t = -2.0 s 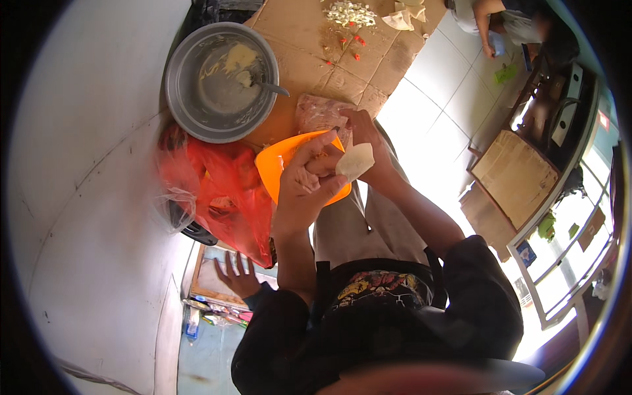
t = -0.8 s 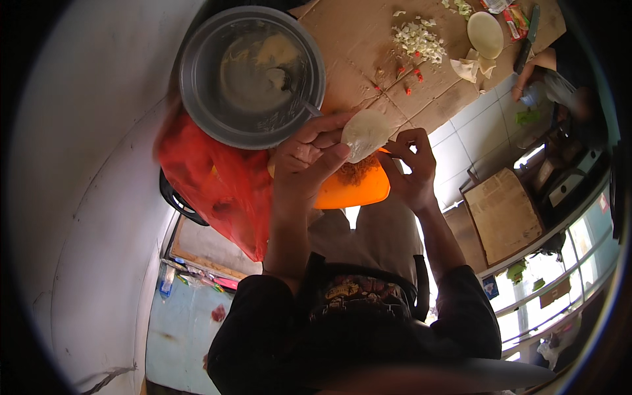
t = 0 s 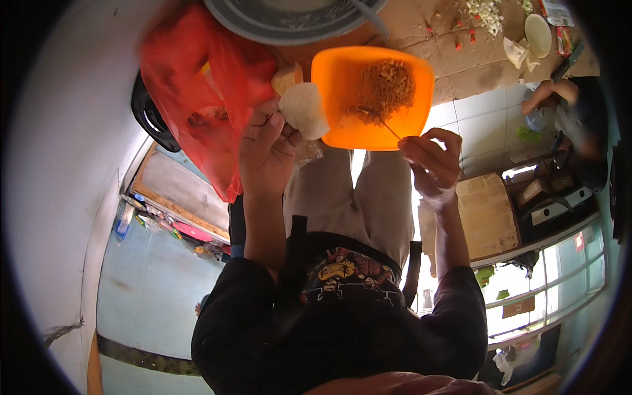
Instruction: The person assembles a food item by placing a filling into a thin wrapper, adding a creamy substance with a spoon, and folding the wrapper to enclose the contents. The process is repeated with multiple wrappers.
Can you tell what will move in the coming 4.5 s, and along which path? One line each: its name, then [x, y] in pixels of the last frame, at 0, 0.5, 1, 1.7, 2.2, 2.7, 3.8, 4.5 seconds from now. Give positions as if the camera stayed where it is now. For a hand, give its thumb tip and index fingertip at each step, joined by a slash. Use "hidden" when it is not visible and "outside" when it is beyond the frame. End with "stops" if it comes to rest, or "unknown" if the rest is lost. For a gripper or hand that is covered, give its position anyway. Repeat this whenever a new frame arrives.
round thin dumpling wrapper: [304, 110] [316, 131] [304, 137] [318, 126] [341, 120] [343, 121] [338, 121] [316, 136]
metal spoon: [385, 124] [391, 138] [380, 134] [408, 137] [367, 178] [365, 188] [397, 138] [376, 133]
left hand: [268, 118]/[282, 98] [291, 137]/[299, 121] [286, 147]/[304, 120] [287, 130]/[319, 103] [297, 102]/[341, 97] [315, 104]/[345, 99] [319, 113]/[336, 102] [295, 130]/[316, 117]
right hand: [410, 151]/[405, 141] [412, 163]/[411, 155] [416, 138]/[409, 128] [462, 148]/[450, 127] [422, 185]/[416, 172] [420, 190]/[414, 177] [431, 156]/[430, 143] [414, 135]/[405, 125]

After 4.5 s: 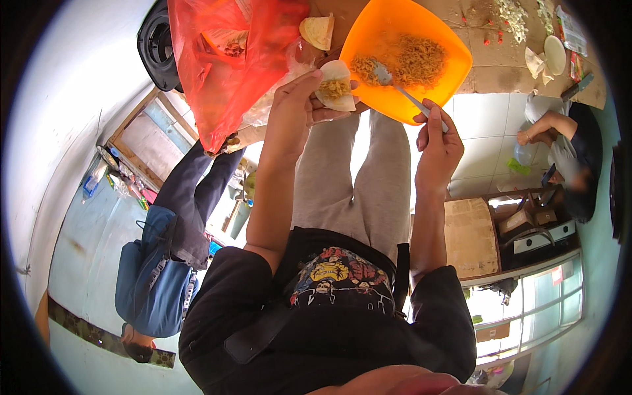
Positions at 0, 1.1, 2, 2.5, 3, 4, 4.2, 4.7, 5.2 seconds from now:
round thin dumpling wrapper: [336, 87] [374, 75] [384, 79] [387, 74] [388, 71] [392, 71] [393, 71] [397, 69] [399, 55]
left hand: [317, 71]/[338, 71] [343, 34]/[377, 61] [355, 38]/[387, 55] [360, 38]/[385, 46] [362, 38]/[382, 41] [364, 38]/[383, 42] [366, 38]/[385, 43] [379, 44]/[400, 54] [409, 64]/[400, 55]
right hand: [437, 112]/[427, 104] [447, 127]/[466, 110] [407, 74]/[406, 67] [404, 89]/[403, 77] [403, 84]/[405, 66] [414, 89]/[413, 76] [414, 92]/[413, 76] [418, 81]/[417, 70] [419, 76]/[422, 70]

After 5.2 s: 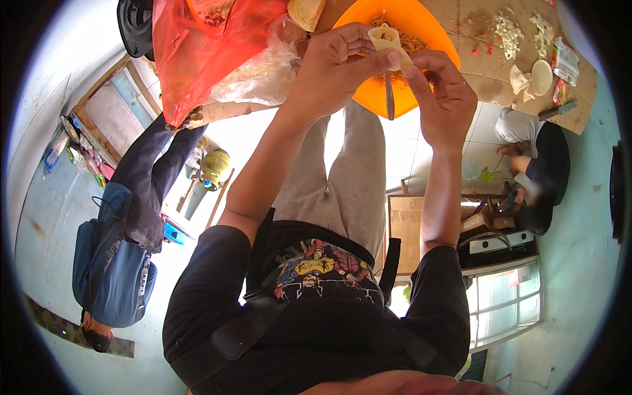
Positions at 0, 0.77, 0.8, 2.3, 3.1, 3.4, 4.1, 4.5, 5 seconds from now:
round thin dumpling wrapper: [389, 46] [379, 42] [379, 43] [387, 33] [391, 41] [391, 44] [383, 55] [374, 48] [371, 54]
left hand: [400, 57]/[390, 47] [383, 51]/[384, 41] [382, 53]/[384, 44] [382, 45]/[391, 28] [381, 34]/[386, 28] [387, 42]/[393, 36] [380, 54]/[375, 34] [362, 45]/[361, 35] [361, 40]/[369, 38]
right hand: [406, 71]/[409, 65] [398, 69]/[405, 55] [398, 71]/[403, 57] [404, 69]/[407, 54] [415, 59]/[414, 54] [408, 56]/[410, 54] [392, 35]/[392, 31] [409, 36]/[412, 26] [385, 53]/[385, 46]

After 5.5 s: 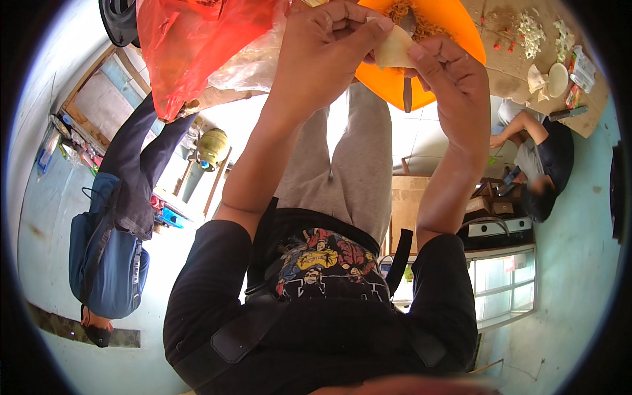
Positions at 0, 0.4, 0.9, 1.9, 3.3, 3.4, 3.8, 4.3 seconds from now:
round thin dumpling wrapper: [393, 46] [400, 42] [395, 43] [380, 30] [385, 51] [386, 54] [386, 55] [399, 51]
left hand: [384, 29]/[374, 23] [390, 47]/[386, 34] [398, 43]/[403, 37] [387, 26]/[382, 25] [379, 37]/[379, 36] [384, 39]/[383, 37] [384, 46]/[378, 35] [392, 55]/[392, 43]
right hand: [415, 47]/[407, 54] [425, 47]/[415, 52] [404, 68]/[409, 64] [413, 54]/[414, 48] [402, 60]/[402, 46] [397, 61]/[396, 50] [402, 57]/[401, 46] [413, 61]/[409, 52]

